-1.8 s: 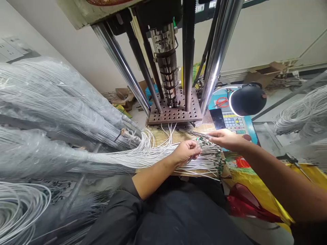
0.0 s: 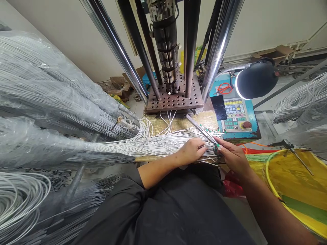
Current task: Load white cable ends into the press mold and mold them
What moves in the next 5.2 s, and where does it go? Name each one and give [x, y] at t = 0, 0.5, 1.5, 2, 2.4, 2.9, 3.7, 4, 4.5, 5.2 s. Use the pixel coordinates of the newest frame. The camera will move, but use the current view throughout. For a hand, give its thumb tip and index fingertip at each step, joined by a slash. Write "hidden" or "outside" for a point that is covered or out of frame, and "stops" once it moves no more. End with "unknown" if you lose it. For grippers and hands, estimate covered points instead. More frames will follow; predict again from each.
long metal fixture bar: [203, 131] [201, 131] [205, 135] [207, 134] [206, 132] [205, 132] [204, 131] [204, 131] [204, 131] [211, 135]
bunch of white cables with green connectors: [205, 145] [206, 145] [206, 137] [203, 138] [203, 139] [203, 139] [203, 139] [203, 139] [203, 138] [205, 134]
left hand: [207, 148]/[205, 152] [207, 148]/[205, 152] [212, 135]/[209, 138] [206, 138]/[204, 140] [204, 141]/[204, 142] [204, 139]/[205, 141] [204, 140]/[203, 142] [203, 140]/[203, 142] [205, 139]/[203, 141] [220, 129]/[214, 132]
right hand: [218, 145]/[213, 137] [217, 146]/[212, 137] [218, 146]/[213, 138] [211, 147]/[212, 137] [212, 145]/[214, 136] stops

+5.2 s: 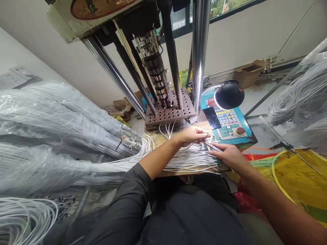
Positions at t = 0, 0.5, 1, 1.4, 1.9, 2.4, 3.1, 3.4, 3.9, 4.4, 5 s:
bunch of white cables with green connectors: [200, 143] [196, 140] [193, 143] stops
left hand: [212, 137]/[208, 140] [202, 132]/[202, 135] [194, 140]/[193, 144] [195, 140]/[193, 145] [196, 141]/[193, 145] [196, 142]/[193, 145] [196, 143]/[193, 146] [197, 142]/[192, 147] [197, 140]/[194, 143] [191, 141]/[188, 144] [192, 140]/[186, 143]

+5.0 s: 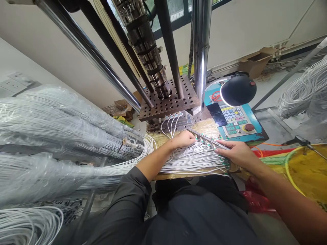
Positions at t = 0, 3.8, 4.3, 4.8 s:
long metal fixture bar: [208, 140] [202, 141] stops
bunch of white cables with molded ends: [171, 124] [151, 136] [144, 142] hidden
bunch of white cables with green connectors: [197, 144] [183, 144] stops
left hand: [196, 141]/[190, 144] [156, 129]/[157, 131] [145, 129]/[148, 129] [174, 134]/[178, 134]
right hand: [216, 149]/[216, 141] [179, 118]/[181, 116] [175, 129]/[177, 128] [208, 135]/[207, 128]

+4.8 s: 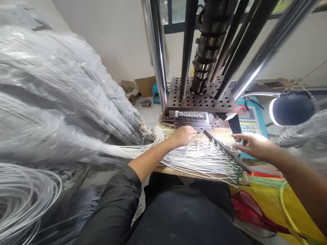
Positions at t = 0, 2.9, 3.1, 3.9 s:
bunch of white cables with green connectors: [202, 145] [186, 132] stops
left hand: [195, 134]/[198, 134] [193, 116]/[193, 117] [193, 117]/[195, 116] unknown

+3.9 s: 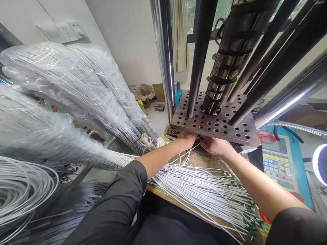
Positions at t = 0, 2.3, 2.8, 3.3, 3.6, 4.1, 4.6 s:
bunch of white cables with green connectors: [187, 151] [187, 141] [188, 150] [188, 150] [186, 150] [189, 148] [188, 147]
right hand: [203, 141]/[198, 135] [217, 146]/[213, 137] [216, 147]/[212, 137] [213, 146]/[205, 135] [214, 145]/[204, 134] [213, 147]/[206, 135] [199, 143]/[195, 131]

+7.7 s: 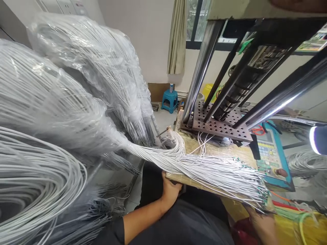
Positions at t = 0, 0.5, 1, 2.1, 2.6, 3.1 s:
right hand: [245, 201]/[253, 194] [284, 222]/[282, 216] [235, 174]/[229, 169] [244, 171]/[239, 171] [303, 183]/[286, 167] [281, 175]/[271, 167]

